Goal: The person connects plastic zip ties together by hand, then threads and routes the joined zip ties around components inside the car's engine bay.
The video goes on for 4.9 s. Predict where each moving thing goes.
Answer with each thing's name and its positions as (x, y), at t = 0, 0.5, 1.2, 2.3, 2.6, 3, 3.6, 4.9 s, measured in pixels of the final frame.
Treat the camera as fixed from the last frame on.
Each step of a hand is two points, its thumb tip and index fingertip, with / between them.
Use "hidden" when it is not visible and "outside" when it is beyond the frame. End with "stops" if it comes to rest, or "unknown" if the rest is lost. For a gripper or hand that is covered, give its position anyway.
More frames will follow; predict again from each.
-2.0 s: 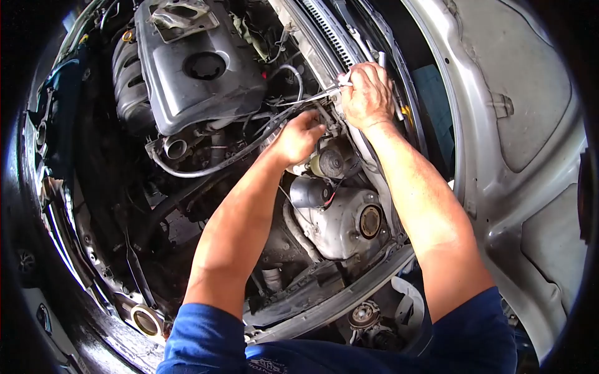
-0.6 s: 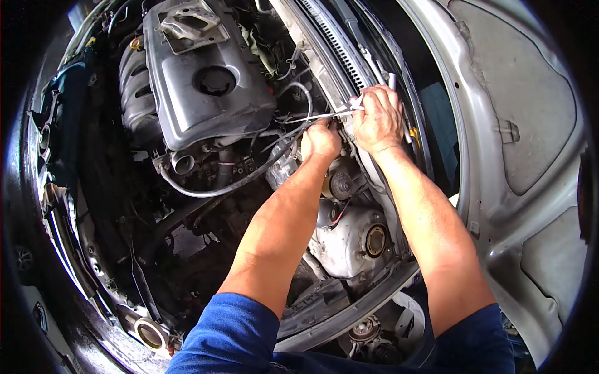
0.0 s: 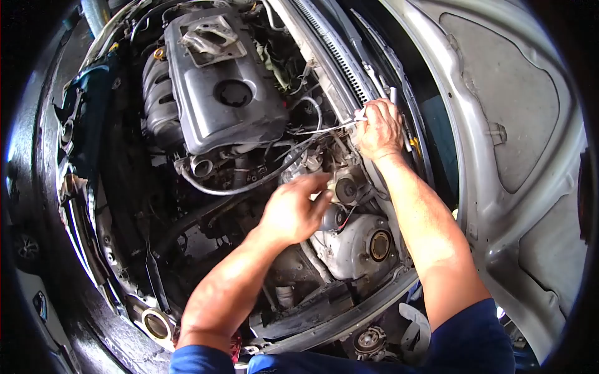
left hand: (330, 194)/(326, 177) (73, 250)/(61, 252) (89, 259)/(81, 264) stops

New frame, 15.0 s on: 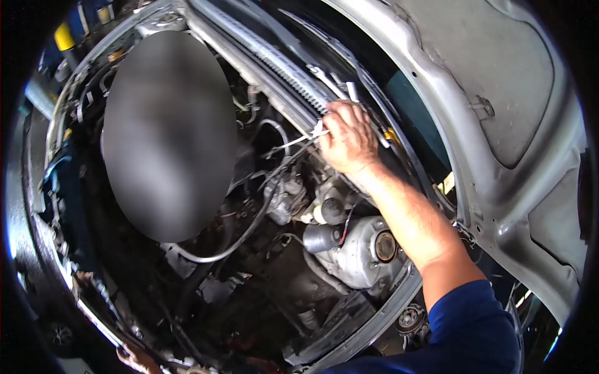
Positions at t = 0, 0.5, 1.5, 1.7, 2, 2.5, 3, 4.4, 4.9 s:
white joined zip ties: (303, 138) (313, 132) (321, 136) (321, 138) (319, 140) (322, 159) (366, 193) (416, 273) (373, 231)
black cable with red wire end: (281, 167) (283, 165) (284, 165) (285, 166) (286, 165) (301, 168) (369, 212) (440, 362) (351, 282)
left hand: (122, 340)/(118, 345) (122, 323)/(118, 330) (121, 320)/(117, 328) (122, 322)/(118, 330) (123, 328)/(119, 336) (121, 338)/(117, 345) (122, 338)/(116, 345) (119, 338)/(119, 343) (170, 319)/(149, 315)
right hand: (326, 128)/(330, 120) (325, 131)/(329, 122) (329, 129)/(342, 136) (327, 134)/(338, 136) (328, 132)/(340, 136) (356, 144)/(351, 148) (536, 212)/(503, 246) unknown

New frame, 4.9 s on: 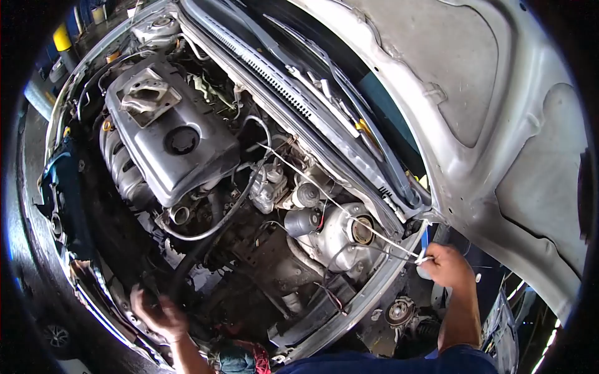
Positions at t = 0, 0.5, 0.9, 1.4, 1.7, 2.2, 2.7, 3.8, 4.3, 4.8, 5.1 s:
white joined zip ties: (346, 213) (332, 200) (324, 195) (321, 193) (342, 146) (312, 147) (308, 148) (317, 143) stops
left hand: (161, 294)/(142, 291) (299, 244)/(299, 222) (334, 273)/(339, 253) (285, 281)/(291, 268) (284, 280)/(285, 269) (259, 276)/(250, 265) (213, 250)/(199, 237) (225, 223)/(211, 215) (161, 280)/(158, 279) (173, 143)/(154, 134) (180, 141)/(155, 134)
right hand: (423, 259)/(428, 257) (368, 280)/(368, 274) (341, 258)/(338, 247) (340, 205)/(339, 197) (378, 153)/(380, 142) (346, 149)/(345, 139) (339, 146)/(337, 140) (342, 148)/(340, 142) (340, 149)/(339, 142) (338, 153)/(336, 146) (338, 153)/(335, 147)

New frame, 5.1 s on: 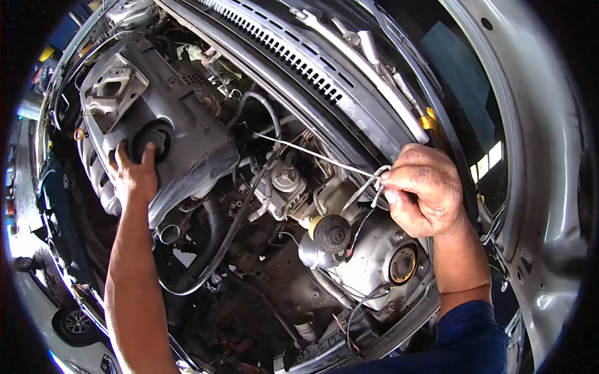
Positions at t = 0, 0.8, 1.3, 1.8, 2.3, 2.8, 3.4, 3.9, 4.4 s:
white joined zip ties: (346, 167) (346, 167) (343, 167) (380, 166) (371, 164) (373, 163) (364, 167) (370, 161) (371, 163)
right hand: (392, 184)/(388, 177) (393, 188)/(390, 179) (396, 188)/(390, 179) (438, 175)/(438, 161) (424, 174)/(424, 163) (421, 177)/(419, 165) (400, 181)/(400, 163) (413, 172)/(425, 135) (423, 165)/(416, 158)

